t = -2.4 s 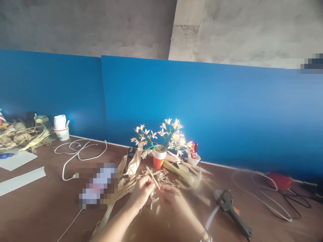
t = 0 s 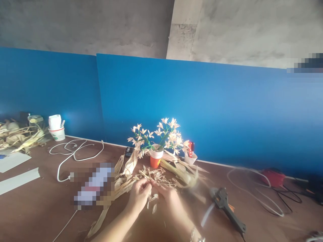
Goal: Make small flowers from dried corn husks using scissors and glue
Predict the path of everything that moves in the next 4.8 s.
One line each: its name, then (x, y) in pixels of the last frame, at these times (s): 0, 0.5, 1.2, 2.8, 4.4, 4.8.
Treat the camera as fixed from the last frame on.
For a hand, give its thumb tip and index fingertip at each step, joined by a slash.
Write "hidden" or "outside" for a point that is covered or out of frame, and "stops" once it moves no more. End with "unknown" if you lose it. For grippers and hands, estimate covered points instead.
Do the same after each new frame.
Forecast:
thin wooden stick: (148, 179) (151, 180) (158, 177) (159, 193) (156, 177) (149, 178)
left hand: (153, 184)/(151, 191) (151, 180)/(153, 185) (152, 189)/(152, 194) (153, 191)/(154, 194) (153, 180)/(153, 184) (151, 183)/(153, 184)
right hand: (161, 196)/(149, 181) (156, 186)/(153, 175) (156, 187)/(162, 194) (163, 200)/(163, 203) (162, 184)/(157, 174) (157, 191)/(150, 182)

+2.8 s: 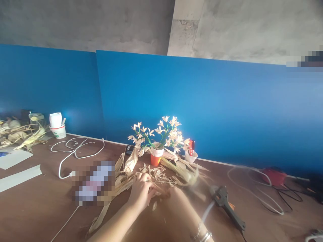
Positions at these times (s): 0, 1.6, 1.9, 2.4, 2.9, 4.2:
thin wooden stick: (159, 190) (156, 175) (150, 176) (151, 174) (150, 175) hidden
left hand: (154, 189)/(155, 191) (153, 178)/(154, 182) (152, 180)/(153, 182) (152, 178)/(150, 182) (151, 180)/(153, 181) (136, 180)/(139, 172)
right hand: (163, 198)/(164, 200) (163, 182)/(158, 172) (157, 188)/(150, 180) (163, 196)/(156, 174) (156, 189)/(150, 179) unknown

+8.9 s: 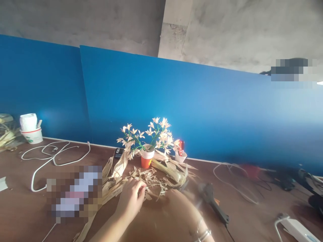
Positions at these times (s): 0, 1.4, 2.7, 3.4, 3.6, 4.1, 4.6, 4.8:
thin wooden stick: hidden (138, 179) (139, 177) (137, 178) (139, 179) (158, 170) (156, 216) (156, 216)
left hand: (142, 188)/(145, 190) (146, 184)/(146, 188) (147, 181)/(146, 187) (144, 183)/(141, 190) (144, 184)/(142, 190) (145, 188)/(144, 193) (135, 187)/(142, 187) (136, 194)/(137, 195)

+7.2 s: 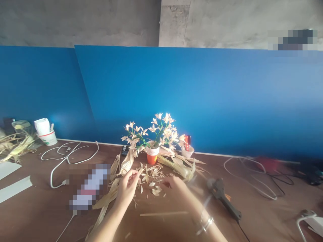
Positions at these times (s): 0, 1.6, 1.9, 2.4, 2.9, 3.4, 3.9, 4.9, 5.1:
small scissors: hidden hidden hidden (153, 183) (152, 188) (152, 189) (159, 188) hidden hidden
corn husk petal: (140, 172) (147, 179) (147, 178) (145, 177) (145, 179) (146, 179) (147, 181) (148, 184) (151, 187)
left hand: (140, 173)/(140, 179) (150, 181)/(147, 180) (148, 179)/(147, 180) (146, 179)/(144, 179) (145, 179)/(144, 178) (145, 179)/(143, 178) (146, 180)/(144, 180) (149, 185)/(149, 181) (154, 187)/(154, 187)

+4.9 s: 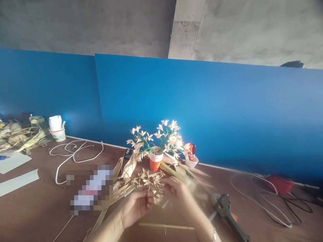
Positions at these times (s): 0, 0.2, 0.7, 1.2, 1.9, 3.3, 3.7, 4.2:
thin wooden stick: (164, 226) (164, 226) (164, 226) (150, 217) (149, 187) (154, 185) (150, 184) (166, 180)
left hand: (150, 192)/(151, 188) (155, 194)/(156, 194) (150, 191)/(154, 194) (141, 176)/(142, 178) (153, 183)/(153, 186) (149, 186)/(146, 194) (150, 185)/(150, 189) (148, 186)/(146, 193)
right hand: (168, 190)/(161, 186) (155, 195)/(153, 199) (160, 186)/(158, 197) (157, 221)/(153, 220) (164, 190)/(157, 178) (154, 200)/(150, 182) (155, 191)/(150, 179) (168, 196)/(158, 178)

